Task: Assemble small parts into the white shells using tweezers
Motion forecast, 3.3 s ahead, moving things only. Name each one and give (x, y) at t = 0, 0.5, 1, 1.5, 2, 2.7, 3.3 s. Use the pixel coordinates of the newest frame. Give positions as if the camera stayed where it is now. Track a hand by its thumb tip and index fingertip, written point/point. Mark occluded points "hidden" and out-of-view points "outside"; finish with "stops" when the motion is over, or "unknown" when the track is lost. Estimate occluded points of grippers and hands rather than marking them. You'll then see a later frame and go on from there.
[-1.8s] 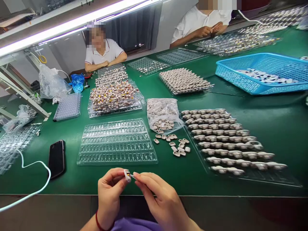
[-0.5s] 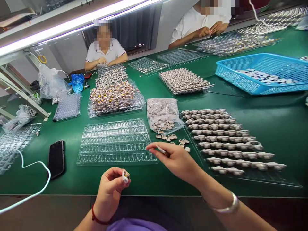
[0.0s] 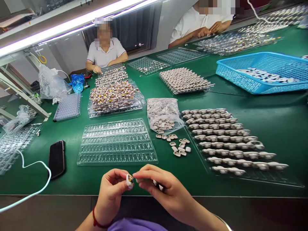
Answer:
white-tipped metal tweezers: (158, 185) (157, 185) (156, 185) (157, 184) (163, 189) (158, 190) (167, 210)
white ear-clip earbud shell: (129, 182) (134, 184) (136, 181) (137, 183) (140, 189) (147, 192) (157, 213)
left hand: (133, 184)/(128, 180) (135, 187)/(132, 181) (136, 188)/(132, 181) (136, 190)/(134, 184) (140, 197)/(134, 192) (141, 195)/(144, 195) (157, 230)/(154, 190)
right hand: (140, 182)/(134, 181) (137, 183)/(135, 183) (137, 185)/(135, 186) (136, 187)/(134, 188) (137, 195)/(139, 199) (143, 196)/(142, 192) (153, 214)/(144, 215)

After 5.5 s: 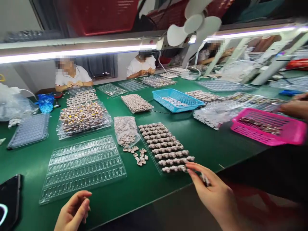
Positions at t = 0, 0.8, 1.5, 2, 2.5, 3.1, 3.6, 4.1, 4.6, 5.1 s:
white-tipped metal tweezers: (205, 179) (139, 150) (103, 134) (113, 179) (121, 194) (123, 194) (128, 206) (129, 211) (128, 215) (130, 217)
white ear-clip earbud shell: hidden hidden (98, 140) (101, 185) (103, 211) (105, 203) (106, 205) (109, 207) (107, 207) (108, 212)
right hand: (187, 169)/(183, 166) (96, 122)/(96, 118) (92, 138)/(95, 138) (100, 174)/(97, 174) (109, 197)/(95, 200) (108, 199)/(105, 202) (111, 204)/(107, 204) (114, 205)/(110, 206) (114, 207)/(108, 208) (114, 210)/(108, 215)

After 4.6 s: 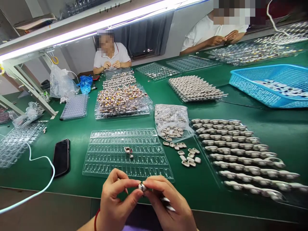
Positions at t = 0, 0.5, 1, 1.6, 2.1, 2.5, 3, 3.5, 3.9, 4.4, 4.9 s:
white-tipped metal tweezers: (167, 204) (170, 207) (171, 195) (164, 196) (160, 196) (160, 196) (162, 192) (163, 206) (163, 207) (158, 203) (154, 187)
white ear-clip earbud shell: (142, 187) (143, 191) (141, 188) (140, 183) (143, 182) (145, 187) (143, 186) (142, 192) (143, 195) (143, 193) (141, 188)
left hand: (140, 190)/(142, 184) (138, 194)/(143, 186) (139, 190)/(141, 178) (139, 187)/(137, 182) (136, 184)/(142, 182) (138, 189)/(145, 186) (138, 189)/(145, 186) (135, 195)/(140, 194) (135, 196)/(140, 197) (133, 195)/(139, 194) (135, 187)/(143, 186)

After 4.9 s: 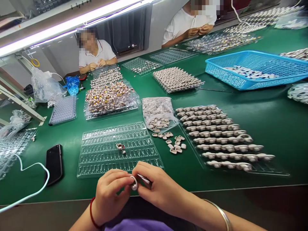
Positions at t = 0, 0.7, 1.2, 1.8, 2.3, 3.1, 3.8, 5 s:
white-tipped metal tweezers: (145, 180) (154, 189) (153, 182) (148, 175) (150, 183) (141, 172) (141, 177) (143, 172)
white ear-clip earbud shell: (134, 184) (132, 181) (134, 181) (133, 180) (132, 179) (129, 179) (129, 181) (132, 179)
right hand: (140, 183)/(138, 187) (132, 184)/(135, 178) (130, 188)/(134, 185) (130, 187)/(132, 186) (130, 182)/(133, 183) (131, 181)/(134, 184) (134, 181)/(136, 185) (134, 183)/(136, 183)

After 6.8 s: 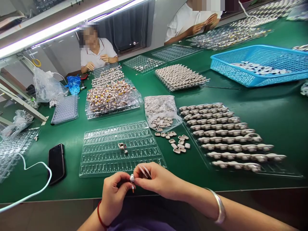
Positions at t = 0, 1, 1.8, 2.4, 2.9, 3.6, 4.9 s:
white-tipped metal tweezers: (146, 173) (152, 179) (144, 175) (156, 178) (156, 183) (157, 180) hidden
left hand: (130, 183)/(133, 183) (136, 182)/(135, 176) (132, 176)/(136, 175) stops
right hand: (134, 182)/(137, 184) (138, 177)/(130, 177) (149, 176)/(138, 176) (148, 179)/(138, 175) (145, 184)/(136, 178) (149, 182)/(140, 182) (150, 184)/(140, 183)

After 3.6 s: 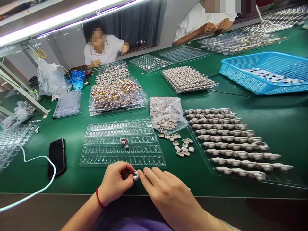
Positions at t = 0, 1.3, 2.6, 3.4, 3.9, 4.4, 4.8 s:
white-tipped metal tweezers: (159, 180) hidden (152, 180) (169, 203) (172, 203) (174, 207) (178, 209)
white ear-clip earbud shell: (136, 176) (136, 176) (135, 177) (149, 193) (150, 194) (151, 197) (151, 198)
left hand: (133, 175)/(137, 175) (132, 176)/(136, 175) (132, 176)/(135, 175) (144, 193)/(138, 178) (146, 195)/(142, 188) (151, 196)/(139, 187) (153, 195)/(138, 187)
right hand: (151, 182)/(142, 181) (152, 184)/(141, 182) (149, 185)/(140, 180) (156, 187)/(149, 197) (155, 189)/(151, 199) (156, 192)/(151, 202) (155, 195)/(145, 193)

